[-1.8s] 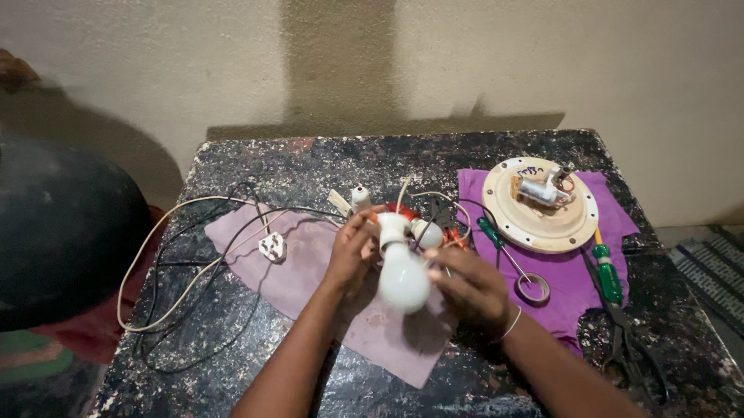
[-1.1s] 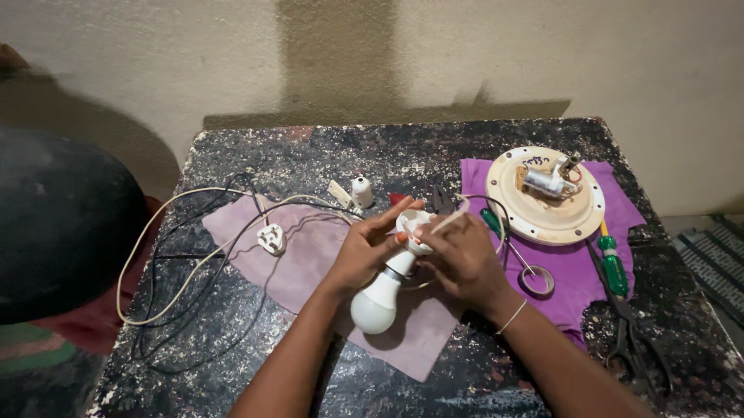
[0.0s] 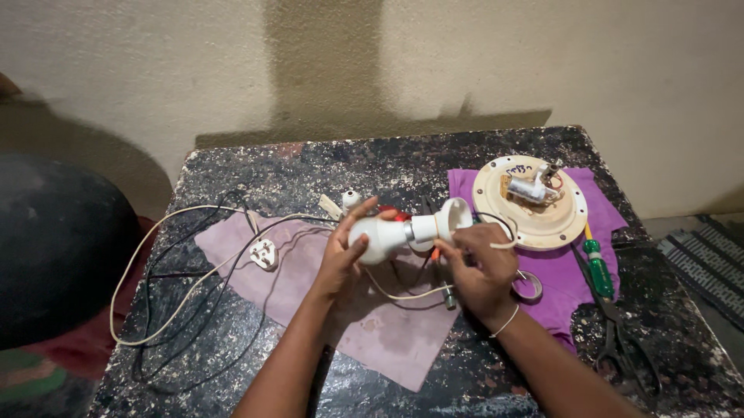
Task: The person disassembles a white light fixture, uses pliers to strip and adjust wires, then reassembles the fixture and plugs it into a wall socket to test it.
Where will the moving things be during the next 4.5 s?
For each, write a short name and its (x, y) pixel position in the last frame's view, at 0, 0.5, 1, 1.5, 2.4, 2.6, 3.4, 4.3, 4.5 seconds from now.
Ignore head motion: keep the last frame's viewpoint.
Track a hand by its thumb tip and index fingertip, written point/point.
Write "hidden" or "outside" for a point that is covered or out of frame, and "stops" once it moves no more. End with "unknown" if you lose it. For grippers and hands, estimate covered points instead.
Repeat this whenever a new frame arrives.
white bulb in white lamp holder: (410, 231) (413, 260) (407, 230) (378, 227) (373, 214) (374, 215) (385, 219) (413, 227) (409, 238)
cream-white wire: (498, 245) (493, 232) (489, 229) (475, 231) (466, 230) (489, 242) (448, 261) (449, 290) (446, 293)
left hand: (367, 236)/(374, 199) (392, 244)/(403, 221) (395, 245)/(396, 222) (402, 235)/(398, 219) (361, 221)/(378, 207) (365, 220)/(388, 210) (375, 230)/(399, 224) (423, 266)/(418, 254) (408, 268)/(393, 220)
right hand: (438, 243)/(453, 240) (440, 248)/(446, 233) (439, 241)/(441, 220) (420, 258)/(436, 219) (421, 271)/(413, 250) (426, 268)/(417, 246) (420, 266)/(436, 232) (437, 255)/(436, 241) (441, 262)/(431, 249)

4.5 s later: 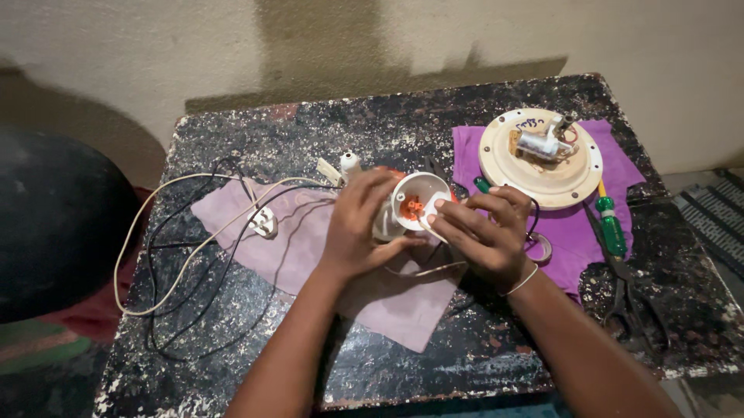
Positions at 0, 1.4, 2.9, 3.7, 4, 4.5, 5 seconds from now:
white bulb in white lamp holder: (409, 207) (410, 200) (413, 206) (348, 166) (313, 172) (283, 177) (293, 178)
cream-white wire: (448, 262) (475, 181) (480, 170) (455, 134) (442, 139) (421, 131) (419, 127)
left hand: (409, 238)/(392, 189) (404, 230)/(401, 194) (401, 232)/(403, 196) (365, 185)/(336, 161) (337, 175)/(313, 162) (299, 168)/(282, 163) (311, 172)/(294, 164)
right hand: (442, 231)/(432, 218) (434, 221)/(433, 214) (428, 226)/(423, 213) (494, 180)/(493, 166) (443, 247)/(446, 243) (474, 313)/(450, 292) (461, 225)/(452, 207)

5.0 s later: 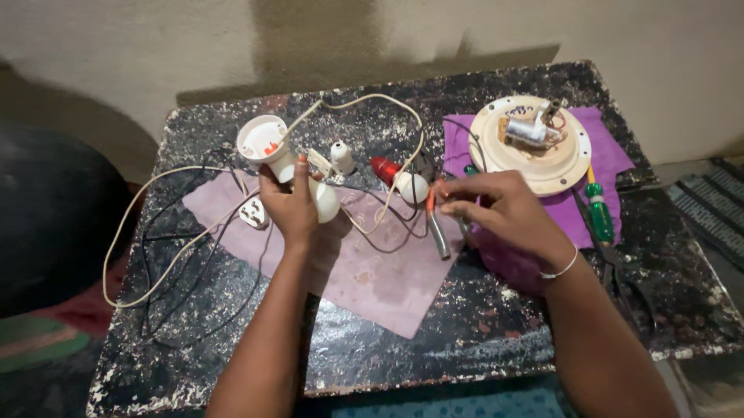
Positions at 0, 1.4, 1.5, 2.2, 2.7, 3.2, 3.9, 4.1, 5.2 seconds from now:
white bulb in white lamp holder: (284, 165) (384, 183) (385, 185) (347, 177) (357, 203) (338, 191) stops
black wire: (224, 225) (225, 224) (224, 224) (222, 224) (228, 223) (229, 206) (233, 197) (229, 199) (227, 183)
cream-white wire: (408, 110) (452, 148) (449, 148) (418, 149) (425, 154) (455, 159) (459, 163) (453, 164) (447, 150)
left hand: (302, 159)/(285, 151) (405, 206)/(384, 170) (408, 209)/(393, 176) (377, 187)/(343, 169) (373, 219)/(377, 165) (419, 237)/(427, 213) (286, 154)/(290, 145) (293, 153)/(300, 147) (395, 204)/(389, 198)
right hand: (451, 208)/(442, 190) (435, 217)/(422, 200) (433, 213)/(420, 198) (431, 201)/(427, 184) (437, 193)/(434, 180) (417, 224)/(408, 207) (475, 176)/(476, 177) (467, 221)/(465, 223) (440, 226)/(444, 186)

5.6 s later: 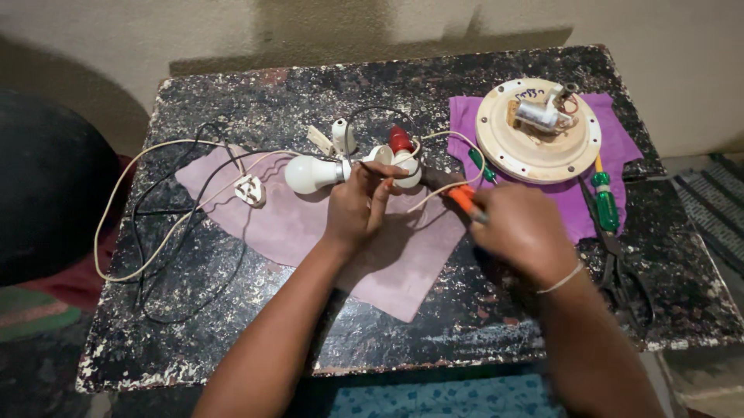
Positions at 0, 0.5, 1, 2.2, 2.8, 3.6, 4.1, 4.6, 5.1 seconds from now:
orange-handled pliers: (459, 195) (487, 247) (416, 176) (390, 186) (373, 190) (394, 196) (404, 197) (406, 192) (397, 195)
black wire: (221, 166) (214, 169) (212, 155) (204, 159) (207, 159) (210, 154) (205, 132) (207, 125) (203, 124)
left hand: (389, 178)/(386, 171) (365, 168)/(367, 153) (355, 157)/(354, 128) (335, 144)/(330, 121) (340, 156)/(343, 128) (332, 152)/(345, 135) (338, 161)/(349, 146) (343, 159)/(343, 162) (346, 166)/(344, 170)
right hand: (480, 223)/(477, 204) (547, 258)/(525, 245) (474, 227)/(428, 180) (451, 248)/(420, 189) (458, 249)/(417, 192) (480, 249)/(436, 205) (481, 252)/(439, 211) (474, 254)/(433, 213) (449, 259)/(416, 212)

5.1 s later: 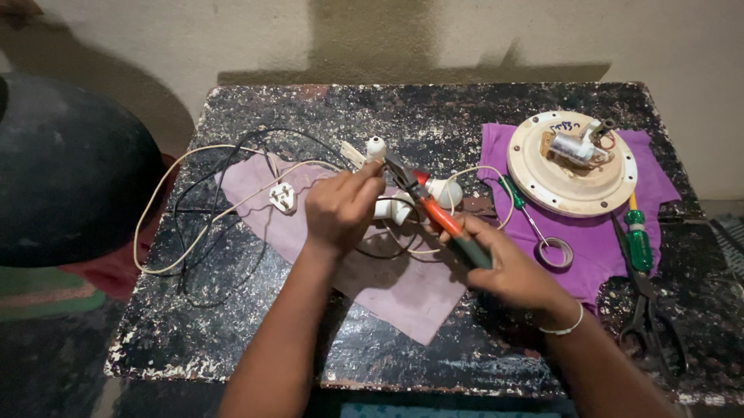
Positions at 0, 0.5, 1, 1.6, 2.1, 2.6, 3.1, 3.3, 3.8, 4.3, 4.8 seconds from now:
orange-handled pliers: (434, 210) (439, 213) (435, 212) (436, 209) (461, 199) (435, 210) stops
left hand: (377, 181)/(375, 185) (387, 173)/(379, 186) (386, 168)/(368, 179) (366, 167)/(370, 150) (362, 169)/(373, 148) (369, 173)/(384, 152) (383, 172)/(394, 157) (390, 173)/(395, 161) (397, 181)/(398, 172) (396, 171)/(401, 175) (392, 163)/(404, 178)
right hand: (470, 279)/(439, 231) (461, 274)/(439, 214) (452, 271)/(432, 213) (448, 256)/(445, 192) (472, 251)/(459, 224) (476, 271)/(446, 240) (472, 264)/(450, 238) (467, 268)/(442, 235) (464, 267)/(440, 232) (461, 264)/(455, 241) (458, 268)/(453, 243)

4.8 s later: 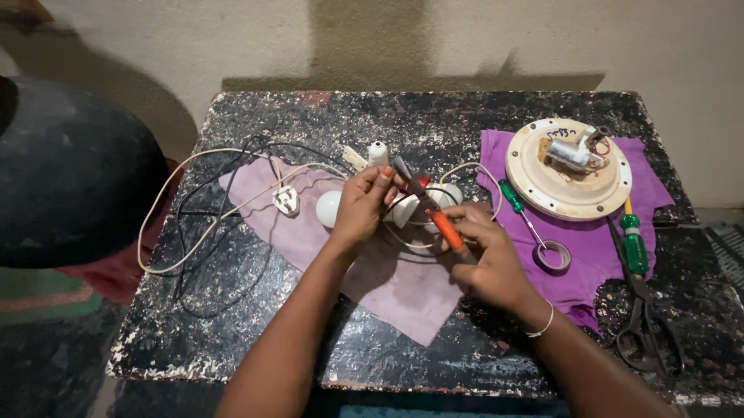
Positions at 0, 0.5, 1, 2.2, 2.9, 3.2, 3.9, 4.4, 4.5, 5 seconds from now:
orange-handled pliers: (436, 214) (436, 214) (434, 212) (438, 217) (442, 218) (496, 184) (443, 206) (435, 217) stops
black wire: (255, 145) (257, 149) (256, 149) (258, 150) (260, 148) (271, 150) (258, 151) stops
left hand: (389, 168)/(401, 184) (382, 167)/(393, 182) (387, 169)/(395, 166) (393, 177)/(392, 168) (402, 180)/(400, 172) (425, 201)/(425, 193) (379, 177)/(380, 163) (383, 173)/(381, 162) (385, 173)/(383, 163) (386, 175)/(385, 168)
right hand: (456, 272)/(450, 247) (468, 272)/(445, 246) (466, 273)/(438, 235) (457, 278)/(451, 253) (452, 266)/(446, 237) (480, 226)/(486, 205) (465, 265)/(448, 241) (462, 274)/(444, 253) (461, 272)/(445, 249) (463, 272)/(443, 238)

